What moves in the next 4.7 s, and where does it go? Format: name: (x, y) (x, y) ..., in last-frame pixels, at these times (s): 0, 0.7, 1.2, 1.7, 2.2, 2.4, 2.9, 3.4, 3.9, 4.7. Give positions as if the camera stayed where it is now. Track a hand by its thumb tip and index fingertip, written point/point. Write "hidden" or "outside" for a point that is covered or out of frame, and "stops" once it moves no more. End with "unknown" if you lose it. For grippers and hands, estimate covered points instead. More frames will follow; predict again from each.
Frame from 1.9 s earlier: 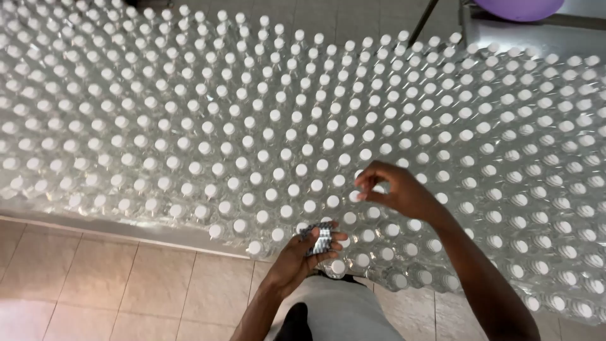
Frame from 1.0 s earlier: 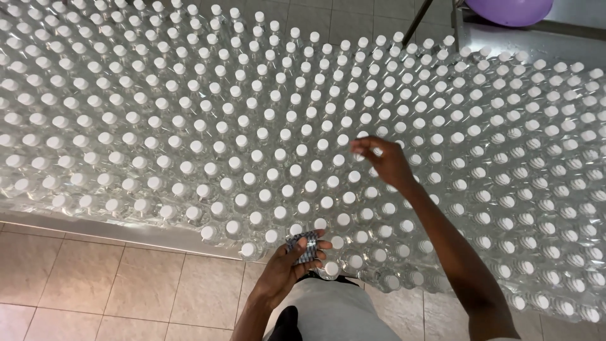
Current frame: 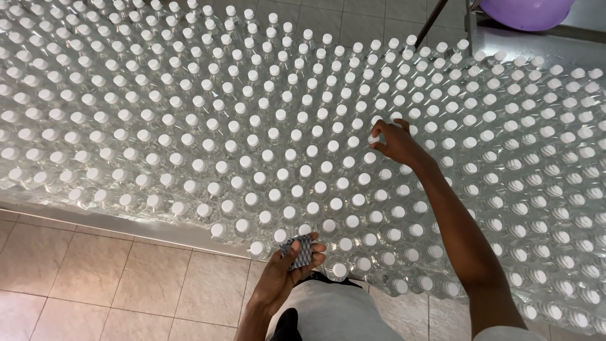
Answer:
stack of printed plastic cap seals: (299, 252) (305, 253) (318, 256) (320, 252) (306, 252) (305, 252) (303, 252) (303, 252) (307, 250) (318, 251)
left hand: (296, 243)/(314, 238) (297, 245)/(326, 239) (321, 248)/(338, 253) (322, 245)/(340, 242) (306, 246)/(325, 239) (303, 244)/(321, 238) (303, 245)/(322, 237) (303, 244)/(323, 237) (306, 238)/(327, 235) (322, 240)/(339, 247)
right hand: (372, 147)/(377, 138) (345, 259)/(324, 260) (325, 256)/(315, 238) (341, 227)/(334, 213) (369, 142)/(360, 142) (368, 152)/(363, 152) (370, 164)/(373, 163) (371, 165)/(374, 152) (370, 168)/(370, 149) (327, 243)/(320, 226)

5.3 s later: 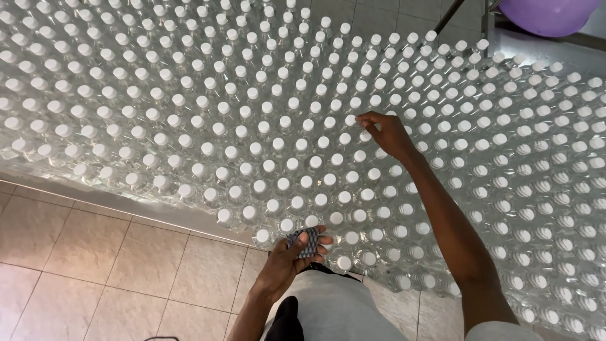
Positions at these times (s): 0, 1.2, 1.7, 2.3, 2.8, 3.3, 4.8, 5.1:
stack of printed plastic cap seals: (304, 242) (318, 236) (324, 243) (297, 245) (299, 244) (287, 245) (307, 244) (296, 233)
left hand: (305, 234)/(324, 230) (317, 231)/(335, 227) (328, 235)/(343, 239) (298, 237)/(314, 228) (301, 236)/(317, 226) (287, 238)/(303, 228) (310, 236)/(325, 245) (297, 225)/(316, 223)
right hand: (364, 121)/(357, 119) (335, 224)/(328, 205) (331, 230)/(326, 218) (345, 105)/(341, 99) (351, 121)/(352, 121) (353, 123)/(352, 125) (318, 232)/(319, 219) (345, 140)/(344, 133)

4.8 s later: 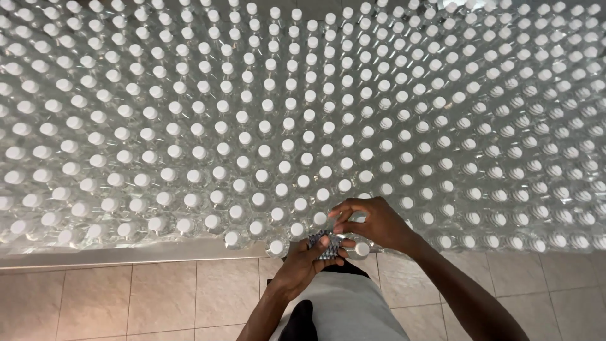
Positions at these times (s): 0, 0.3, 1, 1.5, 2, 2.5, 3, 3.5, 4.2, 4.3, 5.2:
stack of printed plastic cap seals: (326, 245) (313, 237) (314, 233) (294, 239) (274, 253) (269, 259) (265, 248) (272, 242) (268, 246) stops
left hand: (327, 237)/(343, 240) (311, 230)/(328, 222) (311, 226)/(325, 217) (290, 232)/(308, 222) (278, 247)/(294, 252) (268, 251)/(291, 246) (260, 239)/(281, 232) (267, 233)/(287, 225) (263, 236)/(282, 227) stops
right hand: (334, 230)/(330, 217) (333, 132)/(329, 124) (331, 134)/(334, 131) (332, 137)/(331, 131) (277, 253)/(272, 237) (305, 203)/(305, 175) (339, 128)/(332, 129) (340, 131)/(337, 127) (345, 127)/(339, 126) (347, 129)/(340, 127) (348, 149)/(349, 145)

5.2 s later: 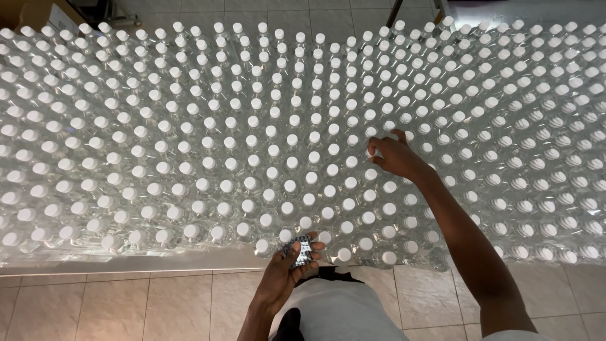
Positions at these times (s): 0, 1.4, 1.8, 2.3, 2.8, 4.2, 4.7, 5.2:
stack of printed plastic cap seals: (300, 251) (324, 256) (313, 255) (313, 254) (311, 253) (305, 257) (305, 257) (312, 256)
left hand: (298, 243)/(314, 235) (327, 250)/(342, 245) (313, 249)/(329, 243) (313, 247)/(330, 246) (312, 247)/(329, 242) (305, 250)/(321, 243) (306, 250)/(321, 242) (312, 250)/(328, 244)
right hand: (373, 160)/(374, 156) (370, 187)/(365, 180) (389, 157)/(382, 157) (393, 172)/(393, 171) (390, 172)/(392, 165) (349, 149)/(342, 145) (352, 166)/(357, 164) (353, 168)/(354, 162)

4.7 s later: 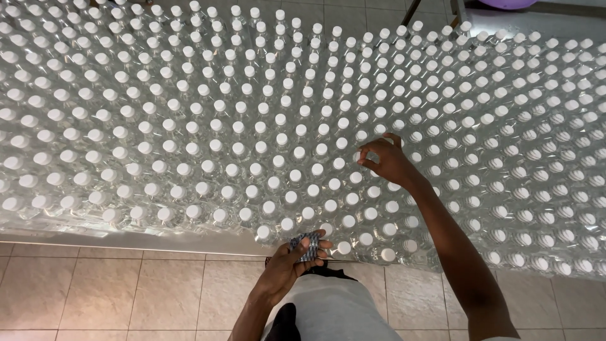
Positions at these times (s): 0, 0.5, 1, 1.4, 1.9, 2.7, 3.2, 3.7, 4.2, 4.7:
stack of printed plastic cap seals: (306, 246) (313, 247) (322, 247) (333, 257) (317, 252) (314, 248) (312, 249) (314, 248) (332, 252) (336, 251)
left hand: (307, 239)/(322, 234) (314, 240)/(328, 236) (323, 239)/(338, 240) (341, 250)/(354, 256) (320, 245)/(337, 241) (316, 241)/(332, 236) (315, 241)/(331, 236) (318, 241)/(332, 236) (338, 244)/(351, 252) (339, 243)/(353, 246)
right hand: (358, 162)/(363, 160) (359, 164)/(360, 158) (336, 247)/(331, 224) (343, 246)/(339, 234) (372, 175)/(368, 167) (377, 176)/(375, 168) (382, 180)/(371, 167) (379, 184)/(367, 167) (338, 256)/(333, 235) (369, 225)/(360, 206)

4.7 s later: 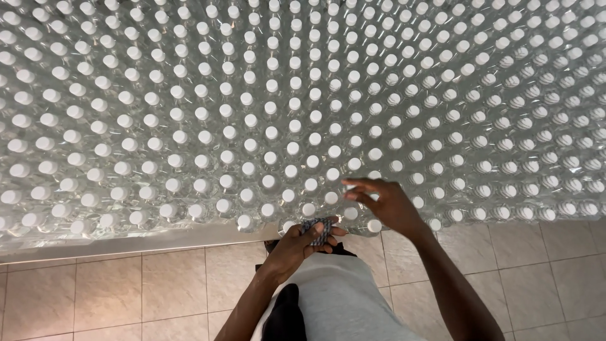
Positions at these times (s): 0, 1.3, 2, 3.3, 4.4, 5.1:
stack of printed plastic cap seals: (319, 231) (303, 228) (301, 230) (299, 229) (297, 230) (315, 231)
left hand: (322, 223)/(337, 223) (305, 220)/(321, 214) (304, 222)/(320, 215) (301, 221)/(317, 216) (298, 224)/(315, 215) (321, 222)/(334, 229)
right hand: (351, 201)/(340, 183) (382, 151)/(376, 150) (378, 161)/(379, 160) (336, 156)/(329, 149) (339, 158)/(340, 151) (322, 230)/(318, 212)

